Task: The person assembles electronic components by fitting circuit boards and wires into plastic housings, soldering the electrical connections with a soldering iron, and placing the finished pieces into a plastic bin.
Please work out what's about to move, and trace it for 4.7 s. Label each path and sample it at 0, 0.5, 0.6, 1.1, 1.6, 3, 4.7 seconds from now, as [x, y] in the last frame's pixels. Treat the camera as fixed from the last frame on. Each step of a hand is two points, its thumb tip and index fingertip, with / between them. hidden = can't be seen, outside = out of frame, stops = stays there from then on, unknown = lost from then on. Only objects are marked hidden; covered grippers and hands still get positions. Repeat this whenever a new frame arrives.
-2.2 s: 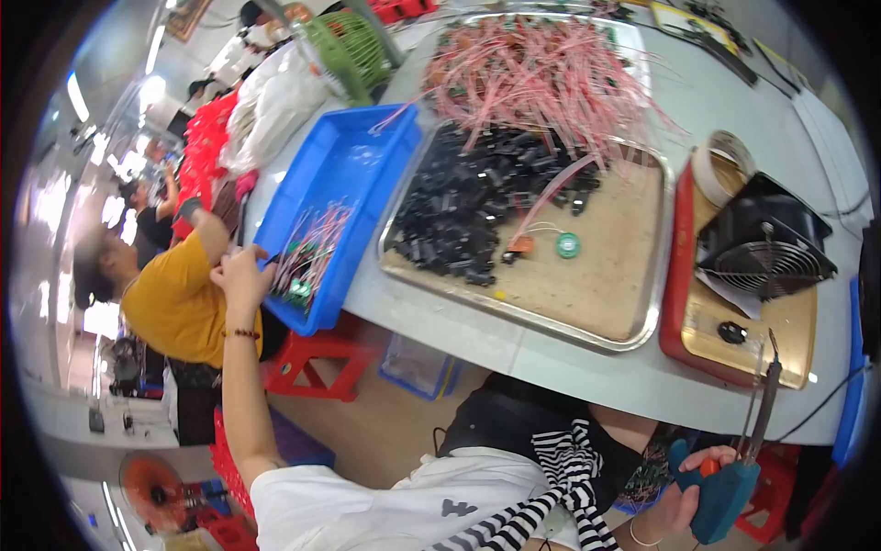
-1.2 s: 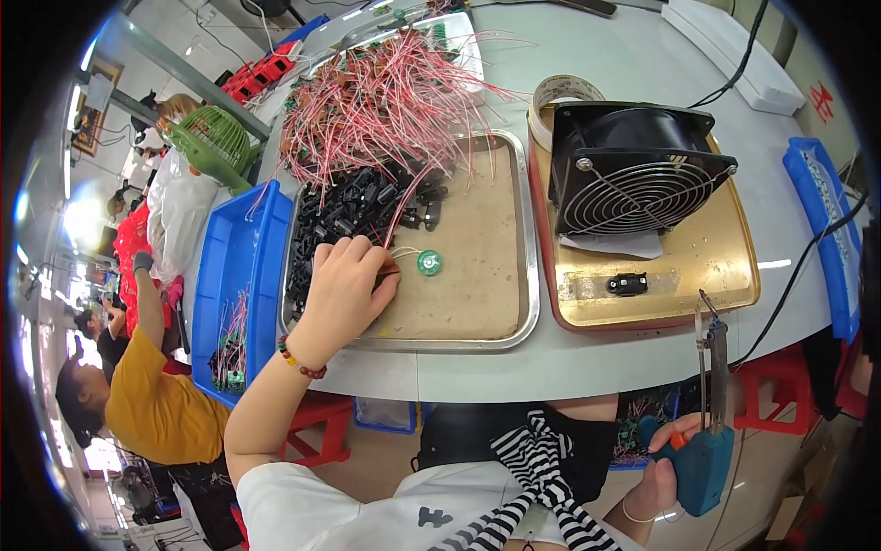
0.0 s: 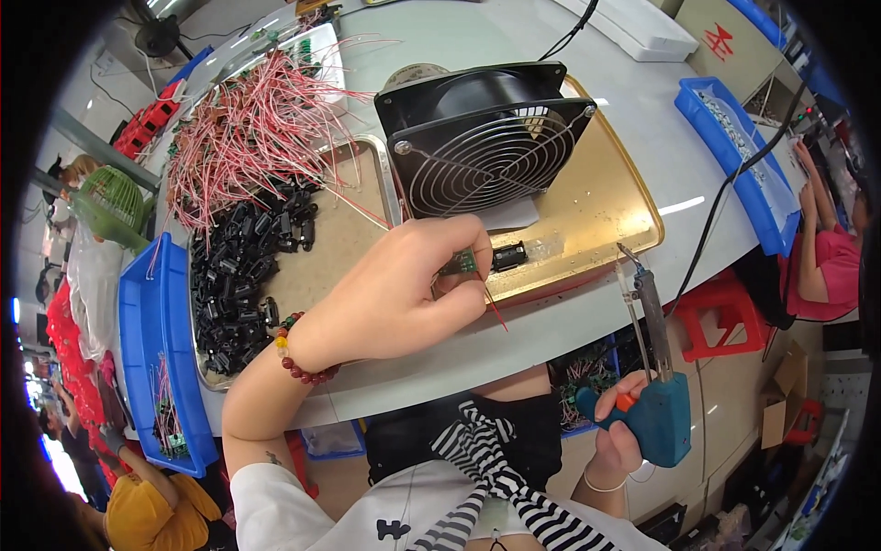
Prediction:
teal soldering gun: [662, 388] [649, 386] [649, 386] [620, 387] [616, 384] [629, 386] [604, 386]
left hand: [464, 292]/[460, 279] [487, 271]/[475, 265] [484, 264]/[473, 262] [478, 259]/[467, 255] stops
right hand: [612, 426]/[636, 381] [597, 425]/[620, 377] [597, 427]/[620, 378] [584, 419]/[597, 390] [576, 420]/[589, 393] [583, 431]/[598, 382] [565, 415]/[580, 392]

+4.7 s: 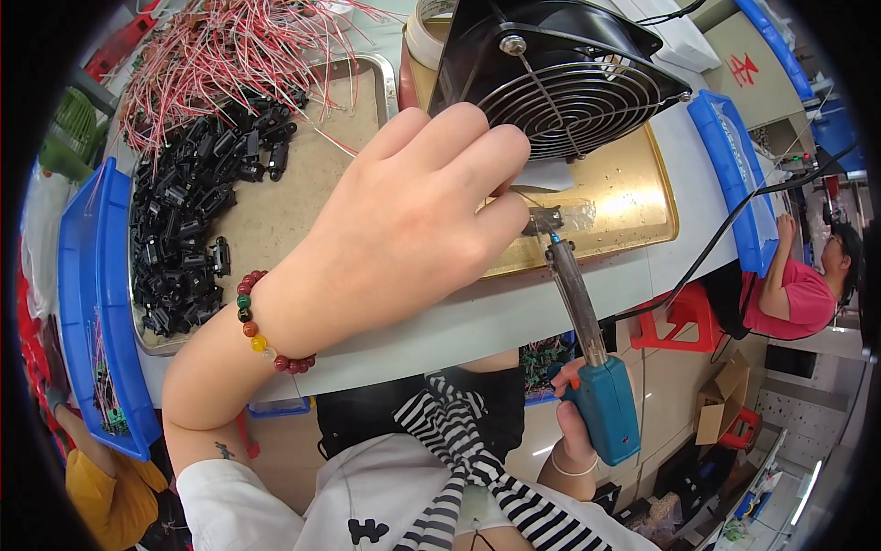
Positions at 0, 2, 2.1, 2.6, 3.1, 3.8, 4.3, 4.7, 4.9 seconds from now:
teal soldering gun: [600, 372] [620, 375] [621, 375] [626, 376] [631, 378] stops
green circuit board with red and white wires: hidden hidden hidden hidden [478, 185] [476, 174] [476, 180] [477, 187] [481, 203]
right hand: [559, 399]/[573, 375] [576, 414]/[592, 364] [577, 413]/[592, 364] [581, 415]/[597, 363] [580, 416]/[604, 362] unknown

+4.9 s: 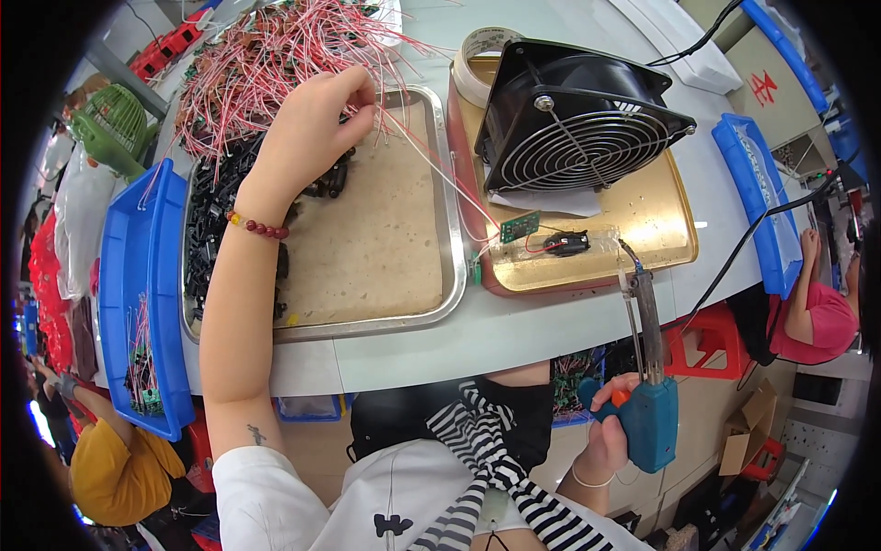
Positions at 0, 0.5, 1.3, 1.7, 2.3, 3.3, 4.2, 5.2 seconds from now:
green circuit board with red and white wires: [519, 227] [519, 221] [517, 209] [521, 227] [525, 236] [518, 226] [521, 234] [512, 209]
left hand: [368, 110]/[361, 101] [352, 83]/[358, 67] [338, 76]/[343, 61] [338, 73]/[358, 63] [343, 91]/[361, 79] [351, 119]/[364, 94] [352, 126]/[364, 103] [345, 119]/[344, 97]

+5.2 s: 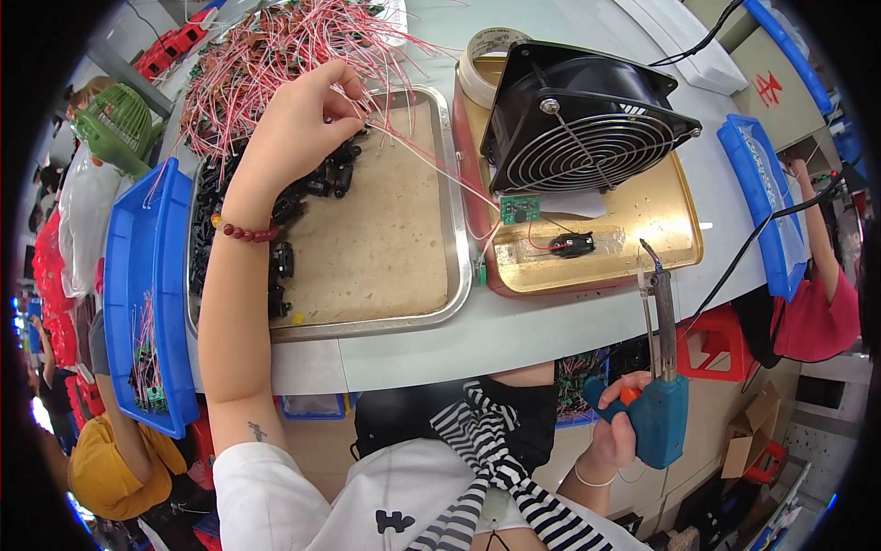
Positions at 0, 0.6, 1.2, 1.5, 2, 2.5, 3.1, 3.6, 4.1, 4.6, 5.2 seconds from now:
green circuit board with red and white wires: [519, 209] [522, 216] [527, 228] [526, 228] [528, 233] [530, 239] [525, 221] [521, 210] [522, 214] [521, 229] [532, 243]
left hand: [352, 118]/[351, 96] [346, 136]/[343, 124] [372, 130]/[361, 124] [373, 116]/[363, 113] [363, 101]/[365, 95] [350, 88]/[367, 83] [347, 97]/[359, 88] [361, 103]/[367, 94] [354, 125]/[349, 120] [335, 132]/[329, 124] [538, 266]/[520, 229]

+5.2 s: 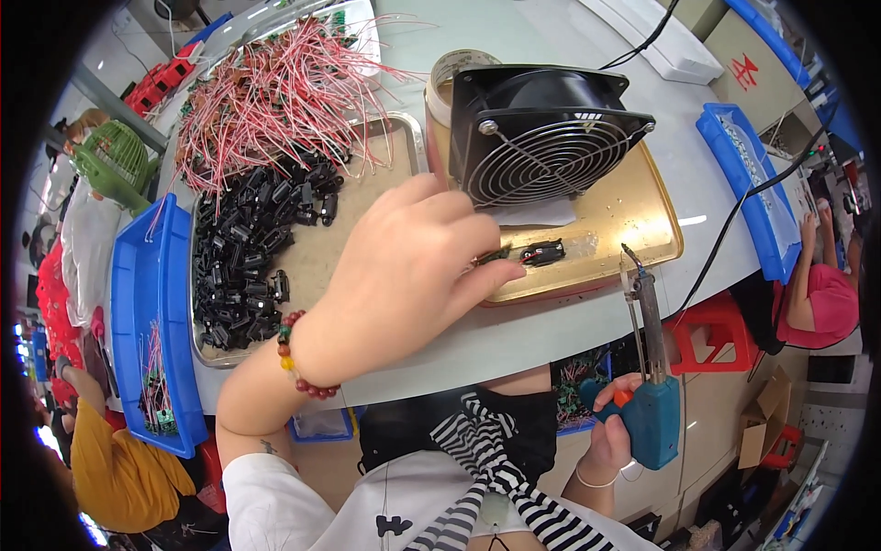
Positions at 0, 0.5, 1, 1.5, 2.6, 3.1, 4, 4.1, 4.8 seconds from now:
teal soldering gun: [654, 390] [677, 378] [669, 356] [670, 371] [672, 389] [669, 394] stops
green circuit board with red and white wires: [493, 256] [185, 359] [113, 369] [147, 410] hidden hidden hidden hidden hidden
black plastic housing: [542, 253] [341, 349] [106, 338] [142, 396] hidden hidden hidden hidden hidden
black plastic housing: hidden hidden hidden hidden [421, 249] [508, 259] [501, 260] stops
black plastic housing: hidden hidden hidden hidden hidden hidden [323, 221] [340, 231] [547, 263]
left hand: [501, 278]/[481, 244] [192, 407]/[192, 363] [111, 375]/[113, 365] [142, 410]/[134, 406] [400, 264]/[395, 248] [480, 277]/[484, 262] [319, 232]/[322, 217] [335, 239]/[338, 223] [508, 278]/[516, 255]
right hand: [609, 422]/[633, 377] [641, 406]/[667, 364] [628, 364]/[645, 378] [636, 399]/[660, 363] [620, 412]/[649, 378] [619, 416]/[649, 383] stops

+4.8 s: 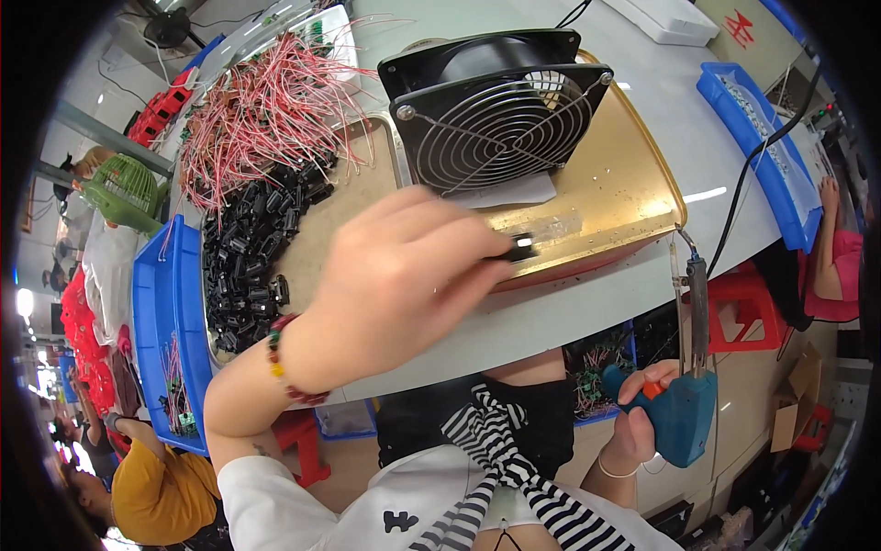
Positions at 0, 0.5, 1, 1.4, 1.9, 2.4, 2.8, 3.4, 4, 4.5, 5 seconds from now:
black plastic housing: [516, 248] [536, 232] [527, 235] stops
left hand: [483, 267]/[485, 243] [509, 252]/[511, 237] [352, 188]/[348, 181] [292, 61]/[290, 60] [353, 45]/[338, 65] [316, 91]/[310, 89] [297, 89]/[309, 68] [306, 95]/[309, 91] [305, 86]/[307, 90] [296, 65]/[292, 63] [268, 66]/[274, 62]

